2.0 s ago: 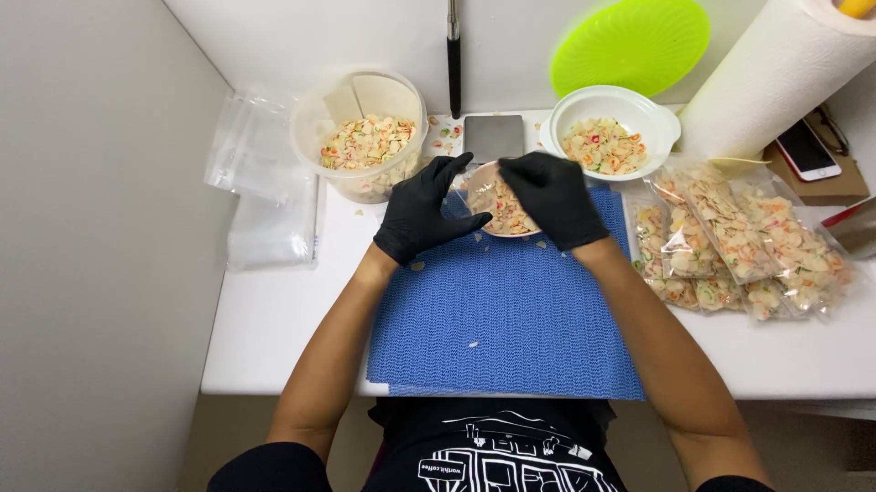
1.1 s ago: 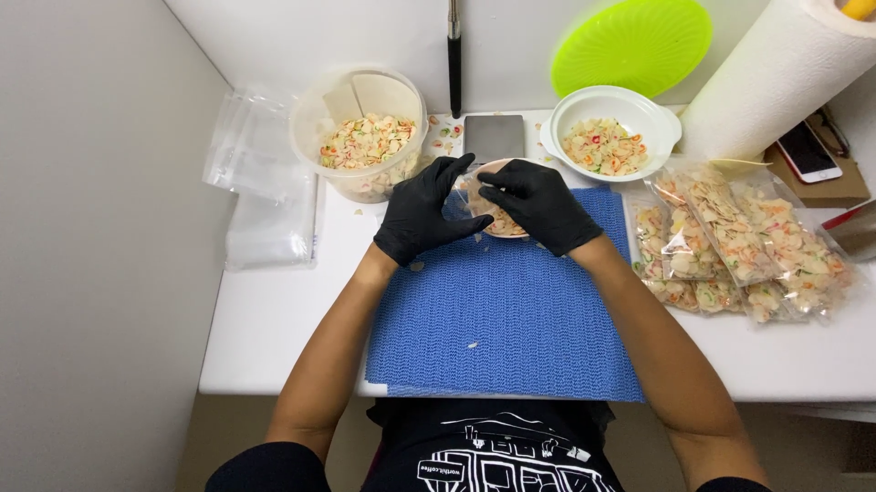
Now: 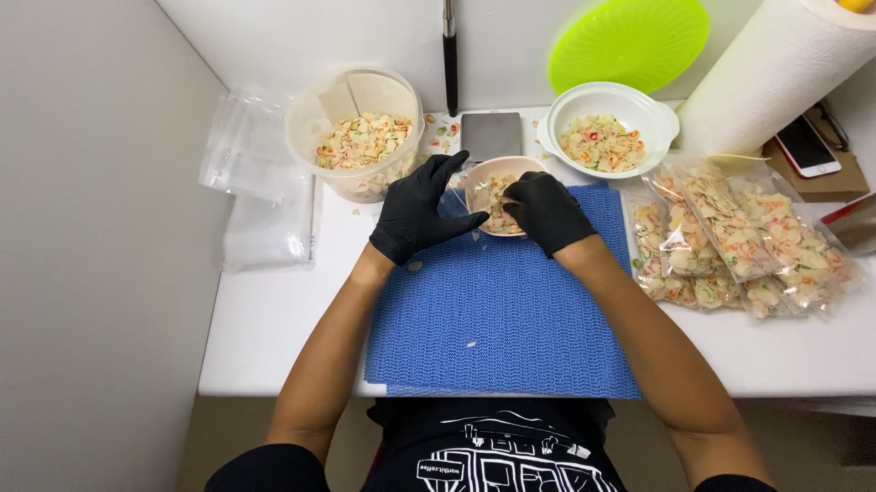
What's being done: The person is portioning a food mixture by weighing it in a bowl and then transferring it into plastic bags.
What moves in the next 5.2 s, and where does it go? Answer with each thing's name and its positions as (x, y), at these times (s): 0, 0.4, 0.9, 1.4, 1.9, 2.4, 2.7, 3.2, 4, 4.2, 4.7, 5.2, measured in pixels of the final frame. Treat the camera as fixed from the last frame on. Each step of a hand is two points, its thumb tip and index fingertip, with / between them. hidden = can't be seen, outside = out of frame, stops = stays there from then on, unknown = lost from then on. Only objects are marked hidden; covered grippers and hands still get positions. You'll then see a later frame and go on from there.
clear plastic zip bag: (461, 191) (461, 191) (462, 191) (463, 193) (461, 192) (443, 180) (450, 185) (459, 193) stops
left hand: (481, 215)/(465, 155) (479, 216)/(465, 154) (480, 216)/(466, 154) (481, 216)/(467, 153) (481, 217)/(466, 154) (472, 206)/(451, 137) (474, 209)/(456, 146) (479, 214)/(466, 153) stops
right hand: (505, 207)/(504, 196) (515, 182)/(515, 175) (512, 179)/(516, 173) (505, 199)/(508, 178) (503, 171)/(506, 161) (500, 204)/(501, 198) (514, 179)/(514, 172) (502, 181)/(502, 173) (496, 186)/(500, 179) (501, 212)/(505, 198) (510, 195)/(510, 192) (503, 195)/(506, 187)

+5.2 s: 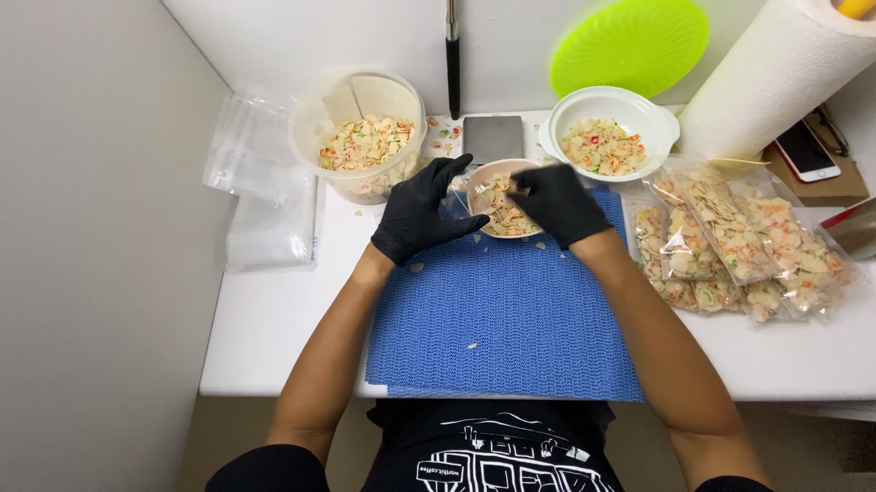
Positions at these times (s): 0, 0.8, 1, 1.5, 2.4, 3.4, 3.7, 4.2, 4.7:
right hand: (504, 197)/(508, 189) (507, 212)/(511, 199) (509, 208)/(507, 201) (512, 195)/(513, 187) (508, 202)/(511, 198) (519, 216)/(518, 204) (522, 182)/(521, 176) (506, 191)/(508, 179) (505, 179)/(513, 176)

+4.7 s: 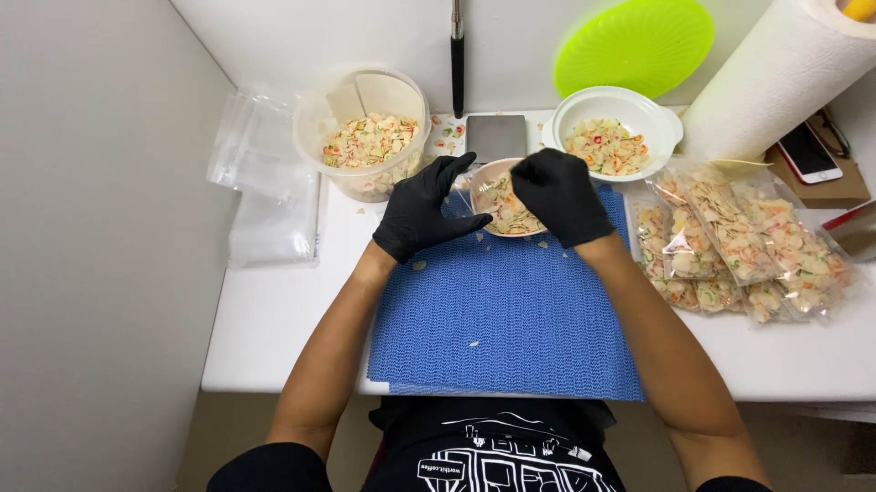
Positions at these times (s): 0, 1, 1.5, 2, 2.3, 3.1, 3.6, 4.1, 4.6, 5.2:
right hand: (508, 177)/(516, 174) (525, 185)/(519, 177) (475, 191)/(481, 186) (505, 213)/(509, 202) (511, 200)/(510, 193) (507, 205)/(506, 199) (487, 191)/(485, 182) (505, 208)/(505, 202) (505, 176)/(515, 175) (508, 201)/(507, 196)

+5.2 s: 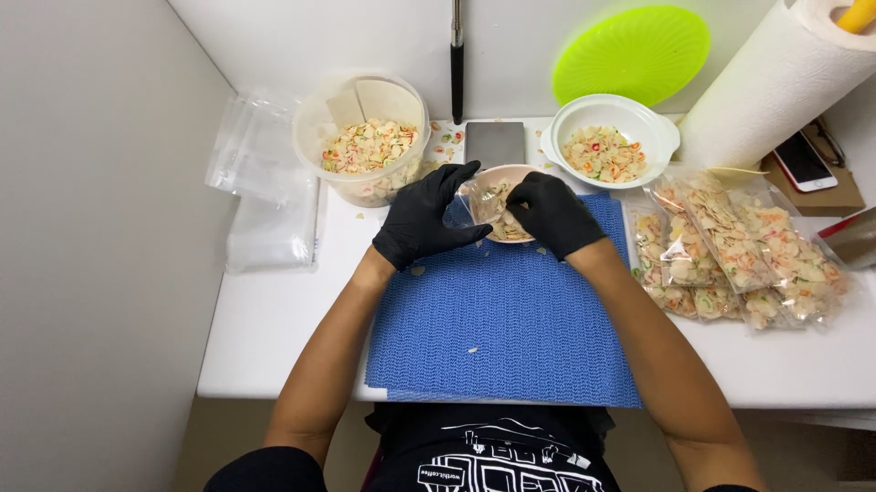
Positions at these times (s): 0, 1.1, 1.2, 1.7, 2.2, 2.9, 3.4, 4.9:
clear plastic zip bag: (471, 202) (470, 203) (471, 203) (470, 204) (471, 203) (470, 205) (470, 203) (453, 192)
left hand: (488, 227)/(478, 160) (488, 228)/(480, 160) (488, 227)/(480, 161) (488, 228)/(479, 161) (488, 229)/(480, 161) (488, 229)/(480, 161) (489, 229)/(480, 161) (476, 214)/(464, 152)
right hand: (507, 207)/(506, 202) (512, 209)/(514, 203) (513, 204)/(516, 196) (495, 192)/(493, 180) (504, 210)/(507, 203) (505, 182)/(507, 178) (514, 189)/(515, 185) (504, 213)/(507, 197)

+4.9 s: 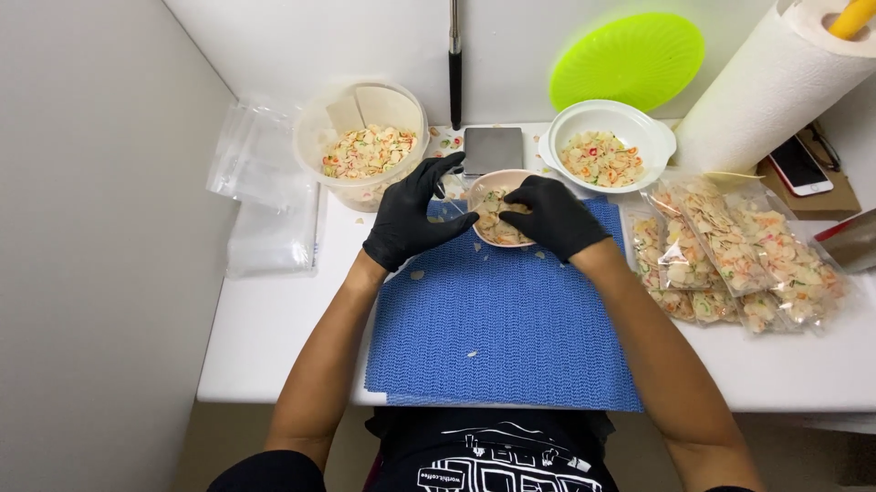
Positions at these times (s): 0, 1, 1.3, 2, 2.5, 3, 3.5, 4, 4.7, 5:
clear plastic zip bag: (452, 195) (464, 204) stops
left hand: (475, 217)/(462, 156) (484, 225)/(473, 165) stops
right hand: (503, 216)/(506, 201) (516, 213)/(517, 210) (514, 220)/(513, 213) (486, 197)/(489, 191) (503, 218)/(506, 212) (508, 209)/(512, 198) (494, 186)/(495, 179) (507, 214)/(508, 206) (483, 196)/(487, 189) (501, 216)/(509, 201)

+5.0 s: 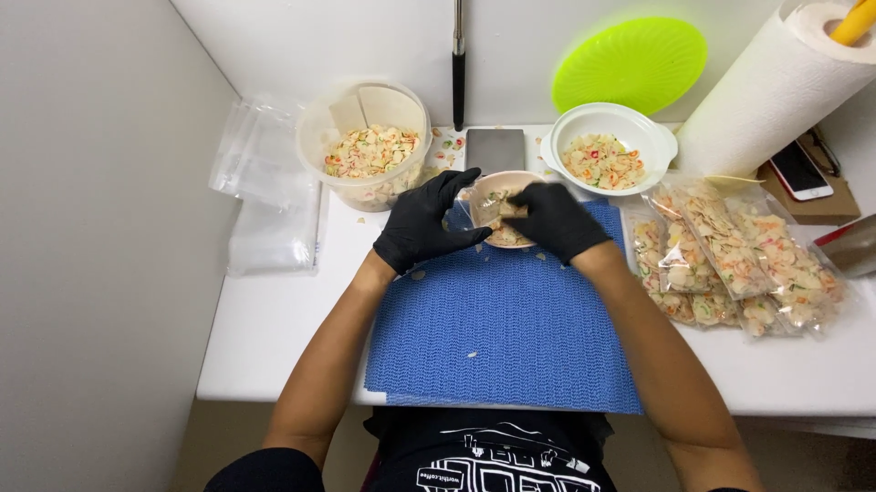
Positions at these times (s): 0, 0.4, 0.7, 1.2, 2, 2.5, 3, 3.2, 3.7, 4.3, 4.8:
right hand: (503, 218)/(511, 203) (512, 204)/(512, 199) (503, 188)/(501, 179) (510, 195)/(509, 190) (508, 190)/(513, 187) (506, 221)/(509, 215) (504, 193)/(505, 185) (496, 232)/(502, 212) (508, 220)/(509, 215) (512, 226)/(515, 213) (506, 188)/(507, 180)

